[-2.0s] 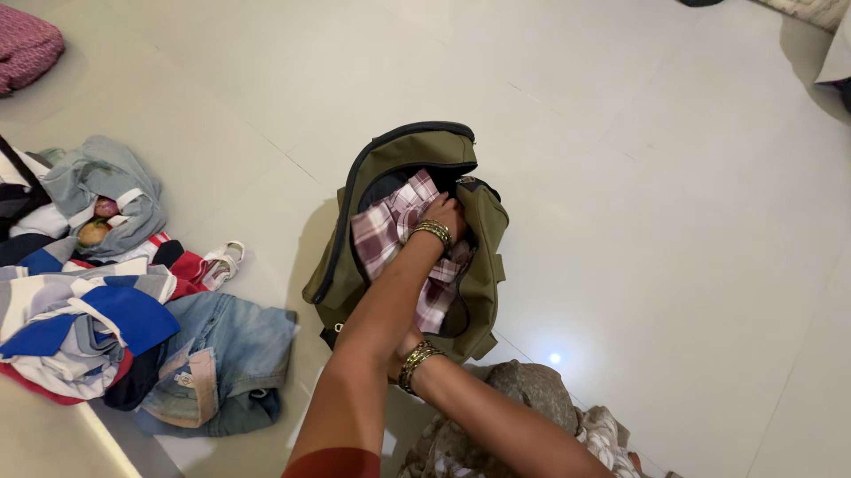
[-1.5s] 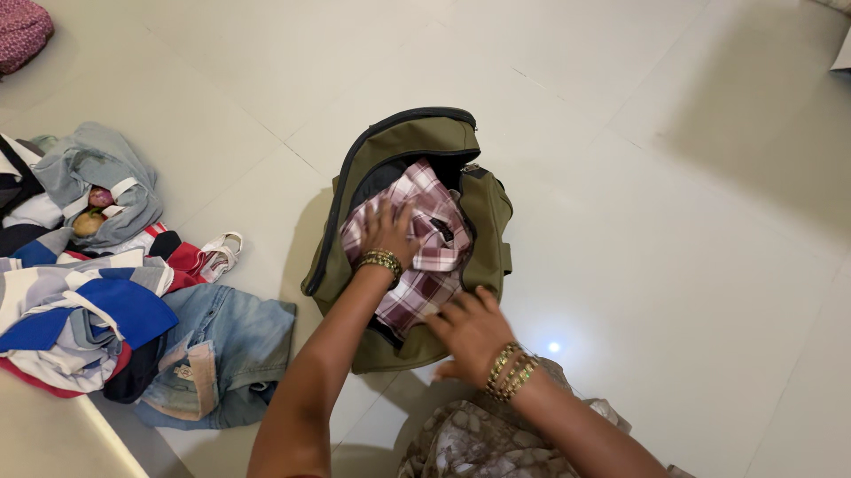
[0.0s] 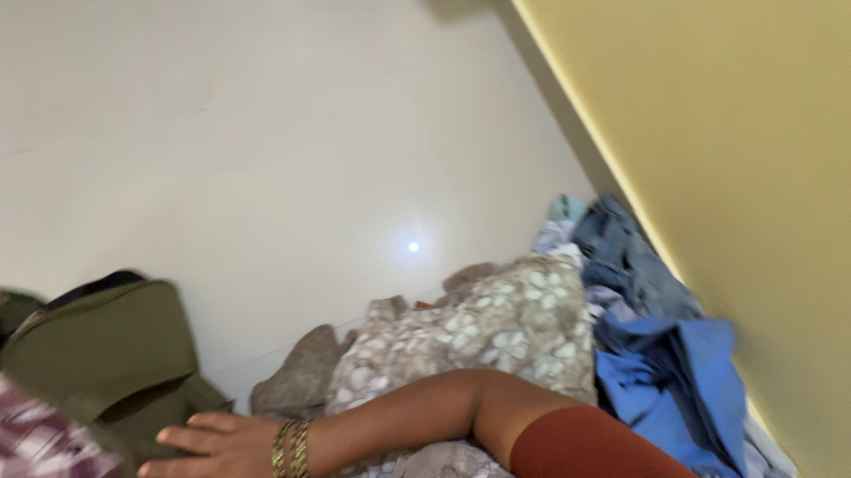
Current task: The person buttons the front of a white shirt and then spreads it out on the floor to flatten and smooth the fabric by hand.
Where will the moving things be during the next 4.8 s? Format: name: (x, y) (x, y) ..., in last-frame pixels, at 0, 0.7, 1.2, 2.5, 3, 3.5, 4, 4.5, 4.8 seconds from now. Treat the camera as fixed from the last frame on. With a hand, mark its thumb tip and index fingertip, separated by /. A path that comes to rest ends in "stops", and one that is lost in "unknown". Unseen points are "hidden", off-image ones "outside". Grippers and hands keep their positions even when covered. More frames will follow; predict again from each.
white button-up shirt: hidden (574, 259) (574, 259) (783, 300) outside (777, 204) (395, 307) (408, 257) (421, 194)
bright blue shirt: (672, 385) (680, 409) (697, 421) outside hidden hidden hidden hidden hidden
blue denim jeans: (628, 259) (628, 259) (628, 259) (628, 259) outside hidden hidden hidden hidden
lavender shirt: (556, 239) (556, 239) (556, 239) (556, 239) (750, 276) (632, 270) stops
left hand: (153, 383)/(142, 382) (322, 266)/(315, 259) (374, 290)/(366, 285) (375, 297)/(368, 290) (376, 298)/(369, 291) (379, 273)/(369, 255) (299, 223)/(307, 205) (251, 188)/(236, 196) (308, 179)/(292, 171)
right hand: outside (623, 403)/(651, 339) (728, 400)/(721, 383) outside (764, 243)/(772, 213) (393, 215)/(386, 169) (445, 308)/(425, 253) (566, 264)/(570, 244) (554, 129)/(560, 117)

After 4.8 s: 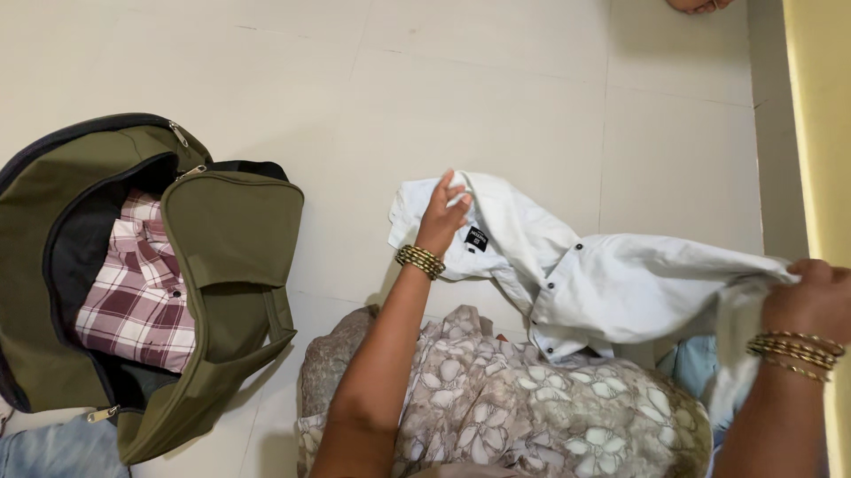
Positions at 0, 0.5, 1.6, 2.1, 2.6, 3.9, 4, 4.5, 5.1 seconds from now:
white button-up shirt: (585, 279) (565, 264) (587, 243) (577, 305) (546, 292) (516, 284) (514, 284) (525, 287) (521, 293)
left hand: (470, 196)/(453, 173) (481, 271)/(464, 270) (529, 270)/(524, 261) (473, 222)/(469, 208) (448, 202)/(438, 196) (474, 217)/(464, 212) (486, 231)/(478, 222) (508, 245)/(504, 237) (501, 244)/(496, 242)
right hand: (776, 282)/(796, 274) (487, 284)/(487, 253) (687, 159)/(725, 130) (756, 291)/(777, 278) (659, 227)/(657, 216) (562, 238)/(571, 232) (526, 243)/(533, 241) (516, 248)/(513, 244) (530, 246)/(530, 251)

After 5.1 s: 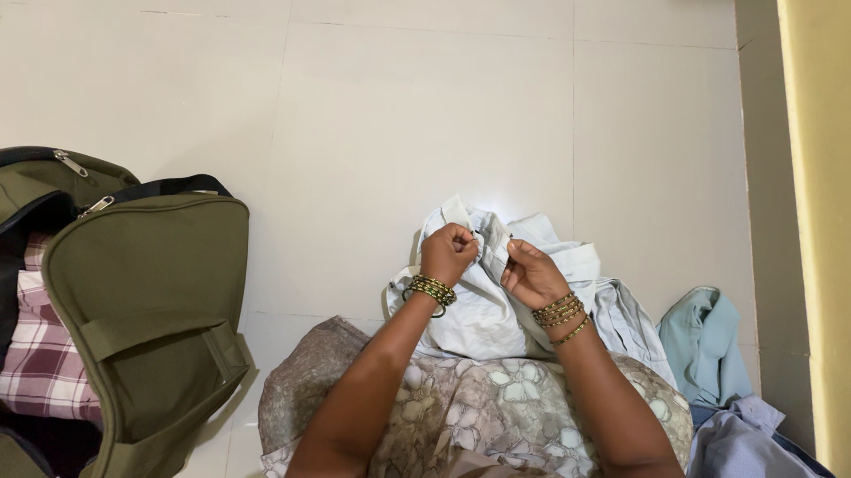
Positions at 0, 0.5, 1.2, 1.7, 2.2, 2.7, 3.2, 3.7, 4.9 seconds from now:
left hand: (477, 244)/(471, 242) (469, 228)/(465, 226) (487, 235)/(485, 234) (485, 230)/(486, 229) (490, 235)/(491, 229) (492, 234)/(486, 228) (483, 232)/(472, 234) (479, 229)/(465, 234) (489, 231)/(472, 238)
right hand: (510, 243)/(511, 249) (505, 242)/(502, 248) (495, 234)/(506, 238) (498, 237)/(498, 238) (499, 240)/(506, 243) (497, 239)/(502, 240) (492, 241)/(494, 238) (487, 239)/(491, 239) (506, 236)/(503, 235)

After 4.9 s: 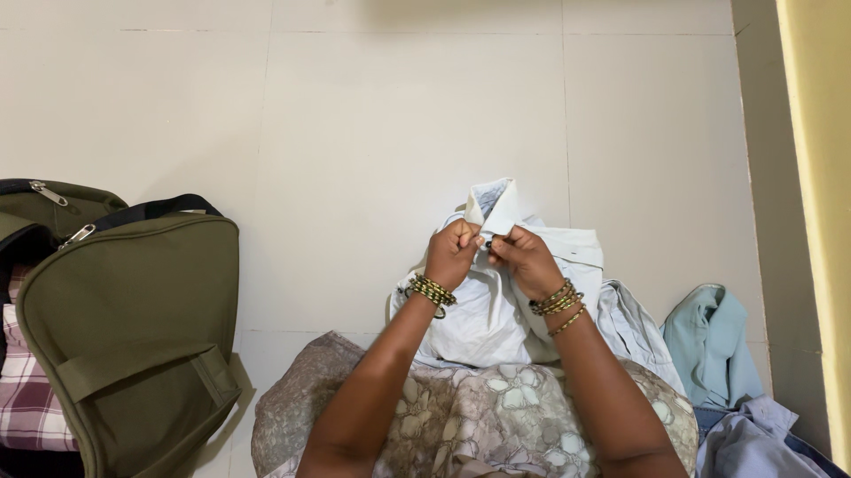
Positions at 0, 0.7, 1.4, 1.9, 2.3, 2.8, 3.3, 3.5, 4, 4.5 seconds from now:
white button-up shirt: (505, 289) (500, 290) (492, 290) (499, 284) (507, 278) (529, 297) (538, 280) stops
left hand: (480, 238)/(463, 246) (449, 219)/(434, 226) (419, 243)/(424, 238) (419, 258)/(422, 249) (416, 261)/(410, 256) (454, 281)/(450, 276) (476, 252)/(480, 243) stops
right hand: (498, 242)/(494, 241) (505, 242)/(505, 225) (483, 254)/(487, 252) (461, 281)/(461, 282) (480, 258)/(478, 254) (487, 284)/(490, 289) (486, 256)/(491, 254) stops

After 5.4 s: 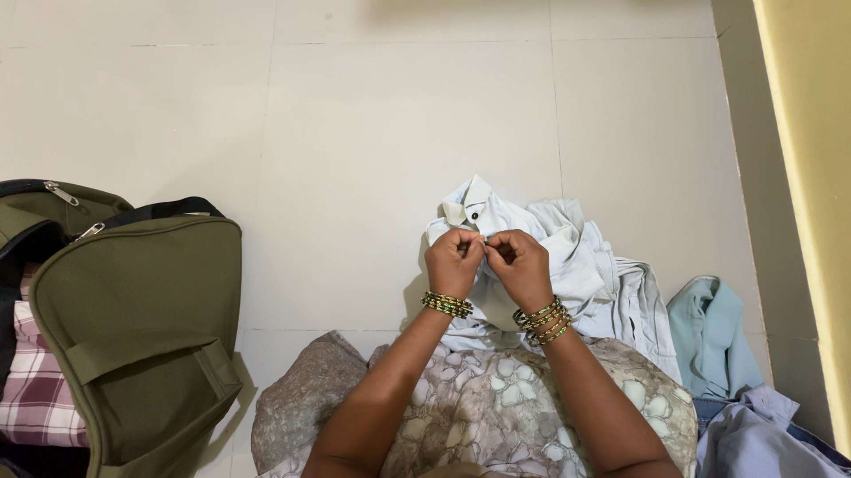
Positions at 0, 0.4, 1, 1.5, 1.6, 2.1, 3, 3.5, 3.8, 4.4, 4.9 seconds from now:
white button-up shirt: (539, 270) (539, 269) (540, 267) (536, 269) (536, 270) (526, 275) (517, 276) (513, 254) (515, 264) (507, 256) (508, 255)
left hand: (480, 237)/(477, 240) (481, 242)/(473, 236) (473, 240)/(457, 246) (476, 242)/(459, 249) (478, 243)/(459, 250) (452, 233)/(439, 237) (441, 282)/(445, 272) (437, 226)/(444, 223) (448, 256)/(448, 252) (440, 219)/(440, 214) (476, 252)/(473, 247)
right hand: (488, 249)/(492, 244) (488, 249)/(494, 245) (483, 249)/(486, 246) (492, 243)/(488, 245) (495, 243)/(491, 245) (489, 259)/(489, 253) (489, 261)/(490, 261) (533, 236)/(531, 229) (506, 245)/(505, 254) (528, 228)/(526, 220) (492, 255)/(489, 258)

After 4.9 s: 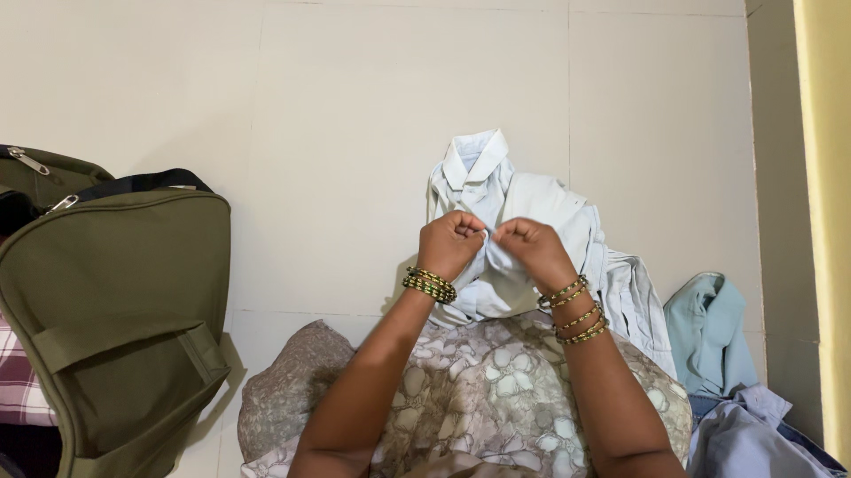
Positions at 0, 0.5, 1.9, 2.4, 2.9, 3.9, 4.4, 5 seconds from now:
left hand: (482, 234)/(479, 228) (479, 228)/(480, 226) (481, 229)/(482, 225) (481, 227)/(476, 227) (481, 224)/(476, 226) (481, 225)/(472, 221) (469, 222)/(453, 227) (481, 223)/(462, 226)
right hand: (499, 238)/(496, 240) (506, 220)/(514, 221) (489, 235)/(492, 235) (490, 236)/(494, 232) (492, 235)/(495, 230) (486, 234)/(492, 231) (478, 233)/(484, 232) (499, 226)/(495, 224)

